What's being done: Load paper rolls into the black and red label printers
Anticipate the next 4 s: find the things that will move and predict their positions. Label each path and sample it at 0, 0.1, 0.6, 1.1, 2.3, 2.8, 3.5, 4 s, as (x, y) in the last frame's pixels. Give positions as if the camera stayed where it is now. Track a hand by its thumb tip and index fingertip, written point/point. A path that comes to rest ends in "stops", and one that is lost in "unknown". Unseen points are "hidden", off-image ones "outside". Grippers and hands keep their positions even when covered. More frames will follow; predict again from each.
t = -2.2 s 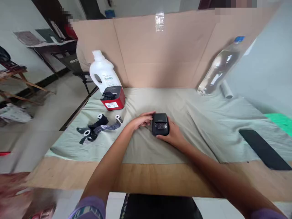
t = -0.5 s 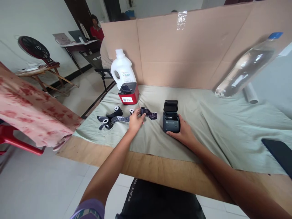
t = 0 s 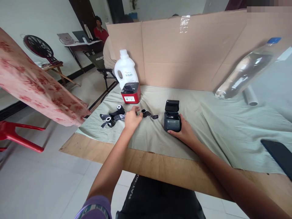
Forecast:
black paper roll with white core: (134, 111) (133, 110) (136, 108) (160, 112) (170, 118) (171, 117) (173, 120) hidden
left hand: (140, 113)/(139, 108) (136, 110)/(135, 105) (139, 108)/(138, 101) (160, 120)/(158, 108) (168, 136)/(172, 127) (170, 136)/(172, 126) (171, 137)/(172, 135) (171, 137)/(172, 136)
right hand: (168, 130)/(177, 114) (168, 130)/(178, 114) (172, 125)/(178, 111) (164, 113)/(159, 110) (174, 114)/(169, 112) (175, 107)/(173, 103) (178, 110)/(175, 107) (174, 116)/(172, 111)

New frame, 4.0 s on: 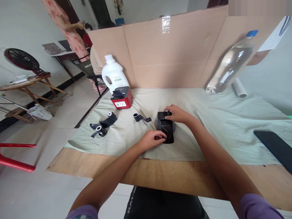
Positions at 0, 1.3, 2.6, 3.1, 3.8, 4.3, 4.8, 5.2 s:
black label printer: (166, 125) (166, 125) (163, 126) (192, 104) (221, 102) stops
red label printer with black lid: (122, 98) (122, 98) (122, 98) (122, 98) (122, 98) (123, 97) (124, 98) (144, 95)
left hand: (165, 140)/(167, 138) (164, 140)/(166, 137) (159, 135)/(159, 119) (191, 112)/(187, 98) (218, 109)/(212, 96) (114, 93)/(110, 90) (115, 98)/(117, 101) (135, 96)/(138, 98)
right hand: (166, 117)/(164, 113) (166, 119)/(165, 112) (162, 116)/(165, 116) (201, 94)/(194, 99) (233, 93)/(226, 97) (158, 104)/(157, 99) (120, 102)/(125, 89) (141, 99)/(149, 83)

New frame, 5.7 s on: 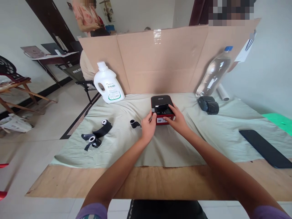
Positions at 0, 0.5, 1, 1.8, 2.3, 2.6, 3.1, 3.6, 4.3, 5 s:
black paper roll with white core: hidden hidden hidden hidden hidden hidden hidden (162, 112) (116, 121) (108, 132)
left hand: (155, 113)/(155, 110) (155, 118)/(154, 112) (157, 120)/(153, 112) (157, 127)/(153, 113) (152, 127)/(155, 114) stops
right hand: (164, 117)/(167, 104) (165, 121)/(172, 107) (163, 123)/(175, 108) (165, 125)/(175, 108) (165, 125)/(173, 109) (165, 125)/(173, 110) (177, 111)/(174, 102) (163, 111)/(159, 110) (114, 124)/(114, 122) (130, 126)/(131, 123)

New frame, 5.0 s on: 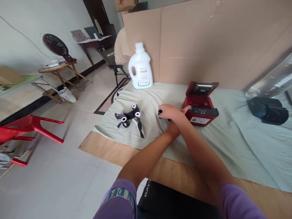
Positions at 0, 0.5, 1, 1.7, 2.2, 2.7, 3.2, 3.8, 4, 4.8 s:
red label printer with black lid: (200, 107) (203, 106) (203, 108) (206, 109) (206, 110) (206, 110) (206, 110) (207, 109) (208, 109) (204, 109)
thin black paper roll: (161, 113) (173, 98) (201, 99) (201, 104) (202, 103) (203, 100) (203, 106) hidden hidden hidden
left hand: (187, 119)/(189, 108) (183, 122)/(189, 107) (187, 120)/(188, 106) (203, 114)/(204, 113) (198, 107)/(200, 108) (194, 95)/(195, 94) (201, 109)/(204, 109) (201, 110)/(203, 110) (203, 110)/(204, 110) (190, 102)/(186, 96)
right hand: (159, 115)/(159, 113) (173, 99)/(173, 98) (203, 97)/(201, 102) (200, 101)/(196, 103) (202, 99)/(199, 102) (202, 96)/(204, 106) (201, 100)/(198, 101) (216, 85)/(214, 88) (219, 85)/(217, 88) (217, 104)/(209, 98)

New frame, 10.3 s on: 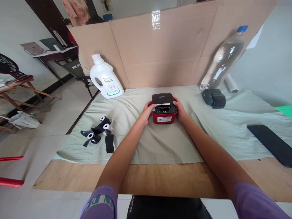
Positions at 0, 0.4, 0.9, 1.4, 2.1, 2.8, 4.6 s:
red label printer with black lid: (163, 108) (164, 109) (163, 108) (163, 108) (164, 108) (164, 109) (116, 98)
left hand: (157, 104)/(154, 101) (155, 101)/(154, 101) (156, 104)/(154, 100) (154, 101)/(153, 98) (152, 105)/(156, 107) (161, 106)/(162, 106) unknown
right hand: (173, 101)/(170, 96) (173, 99)/(168, 97) (172, 103)/(168, 98) (173, 99)/(170, 94) (176, 103)/(170, 105) (177, 104)/(172, 97) (124, 106)/(123, 96)

